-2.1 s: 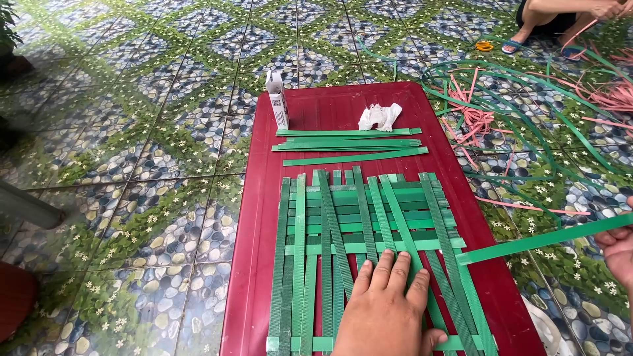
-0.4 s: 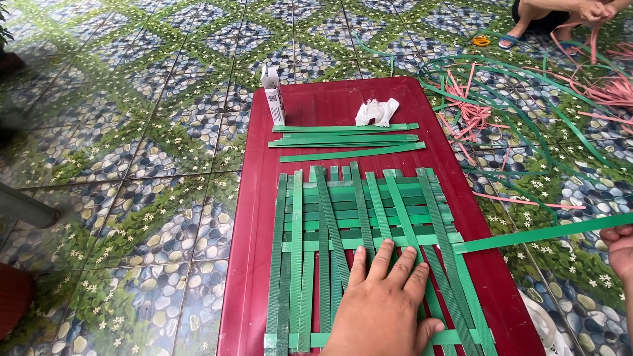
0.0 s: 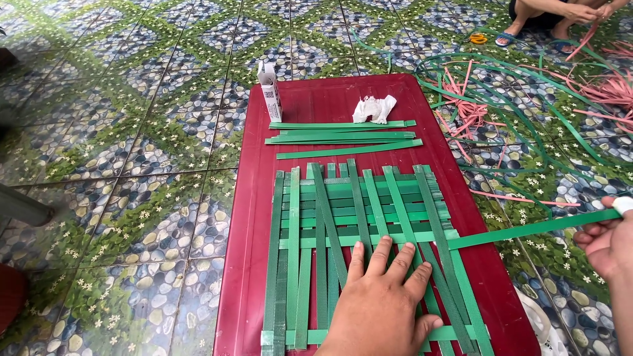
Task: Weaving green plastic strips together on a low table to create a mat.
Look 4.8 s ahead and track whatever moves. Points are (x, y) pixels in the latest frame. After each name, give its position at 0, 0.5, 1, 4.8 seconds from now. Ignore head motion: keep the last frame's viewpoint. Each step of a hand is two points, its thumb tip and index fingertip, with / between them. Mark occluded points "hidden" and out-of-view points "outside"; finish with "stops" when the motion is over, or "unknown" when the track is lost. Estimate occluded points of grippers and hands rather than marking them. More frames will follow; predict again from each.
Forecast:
green plastic weaving strip: (539, 227) (517, 232) (510, 228) hidden
right hand: (610, 205)/(603, 203) (589, 225)/(575, 211) (594, 205)/(583, 199) unknown

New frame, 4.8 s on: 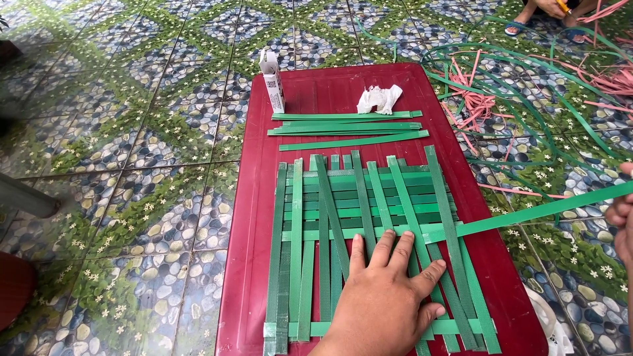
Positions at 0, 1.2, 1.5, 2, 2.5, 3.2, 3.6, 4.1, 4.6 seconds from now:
green plastic weaving strip: hidden (492, 225) (492, 227) (492, 223) (484, 226) (470, 229) (465, 230) (463, 230) (448, 232)
left hand: (446, 308)/(444, 263) (434, 313)/(411, 261) (435, 313)/(412, 262) (431, 330)/(404, 256) (417, 329)/(393, 265) (424, 330)/(392, 282) (366, 318)/(360, 261) (363, 306)/(358, 262) (364, 314)/(343, 257)

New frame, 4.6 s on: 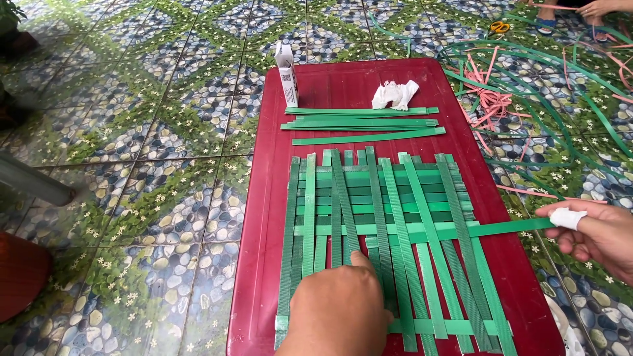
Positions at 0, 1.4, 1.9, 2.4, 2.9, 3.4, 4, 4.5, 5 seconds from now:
green plastic weaving strip: (463, 232) (439, 234) (435, 234) (432, 233) (425, 236) (422, 234) (415, 236) (411, 236) (407, 237)
left hand: (379, 311)/(358, 253) (309, 301)/(313, 285) (315, 301)/(318, 285) (309, 300)/(317, 288) (310, 294)/(318, 247) (289, 279)/(294, 244) (302, 277)/(297, 239) (293, 268)/(289, 234) (289, 239)/(281, 220)
right hand: (558, 219)/(538, 214) (534, 226)/(522, 218) (524, 228)/(517, 217) (515, 231)/(515, 220) (508, 234)/(512, 223) (510, 238)/(513, 217) (500, 237)/(501, 223) (498, 242)/(497, 221) (498, 239)/(495, 220)

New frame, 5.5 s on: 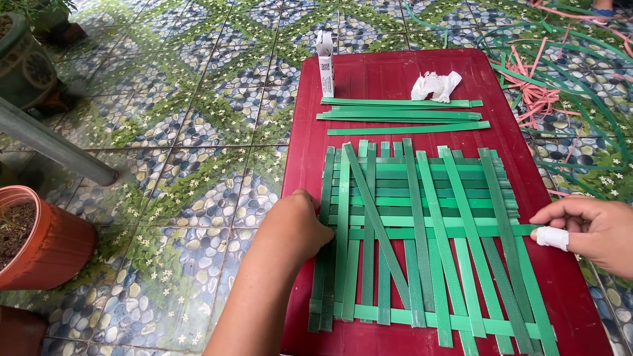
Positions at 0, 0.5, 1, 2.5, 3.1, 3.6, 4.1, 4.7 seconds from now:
green plastic weaving strip: (435, 232) (429, 232) (428, 233) (424, 232) (410, 230) (421, 231) stops
dark green plastic strip: (380, 228) (380, 228) (380, 228) (380, 228) (384, 224) (391, 216) (368, 226) (367, 228)
left hand: (317, 235)/(312, 211) (325, 225)/(315, 214) (317, 231)/(310, 216) (319, 227)/(319, 200) (373, 231)/(373, 202) (370, 234)/(370, 198) (348, 248)/(357, 198) (354, 262)/(366, 207)
right hand: (537, 236)/(533, 225) (531, 237)/(528, 227) (535, 240)/(529, 216) (530, 240)/(518, 221) (438, 257)/(419, 218) (420, 272)/(389, 235) (414, 272)/(390, 233) (395, 274)/(383, 237)

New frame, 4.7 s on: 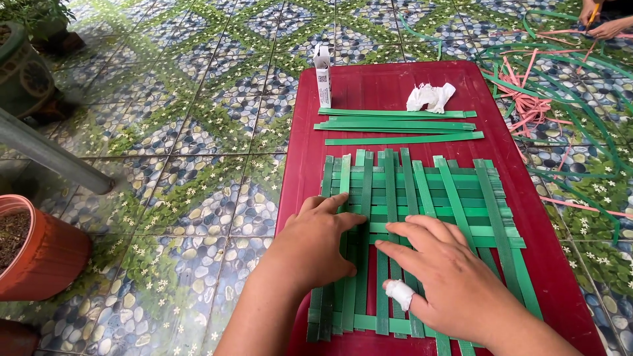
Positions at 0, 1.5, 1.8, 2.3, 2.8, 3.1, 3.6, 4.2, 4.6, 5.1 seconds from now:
left hand: (351, 272)/(362, 217) (355, 283)/(364, 225) (354, 280)/(362, 228) (352, 286)/(363, 228) (380, 303)/(383, 226) (381, 301)/(381, 228) (382, 302)/(385, 227) (383, 302)/(386, 230) (398, 298)/(392, 227) (409, 309)/(402, 238)
right hand: (392, 283)/(379, 246) (391, 311)/(357, 290) (395, 315)/(357, 291) (413, 310)/(373, 291) (429, 307)/(394, 293) (426, 313)/(391, 296) (448, 294)/(410, 276) (446, 306)/(411, 294) (464, 297)/(431, 282) (458, 295)/(420, 276)

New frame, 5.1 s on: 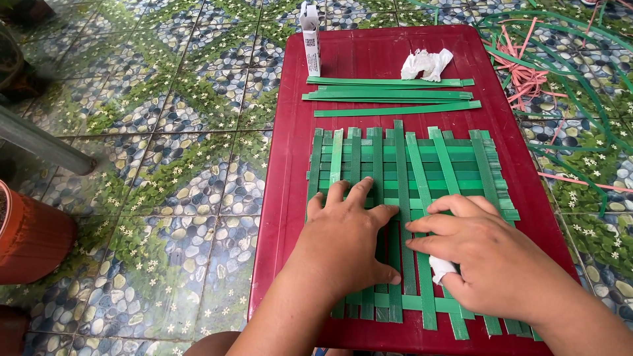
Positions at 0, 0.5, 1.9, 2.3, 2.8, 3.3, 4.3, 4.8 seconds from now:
left hand: (399, 284)/(394, 212) (400, 282)/(394, 212) (424, 295)/(414, 224) (434, 295)/(421, 220) (448, 303)/(437, 225) (446, 303)/(440, 225) (447, 302)/(453, 244) (447, 303)/(452, 246)
right hand: (450, 268)/(412, 250) (443, 279)/(407, 263) (475, 277)/(437, 263) (471, 274)/(435, 256) (491, 275)/(455, 261) (493, 274)/(457, 259) (501, 272)/(457, 241) (500, 277)/(457, 230)

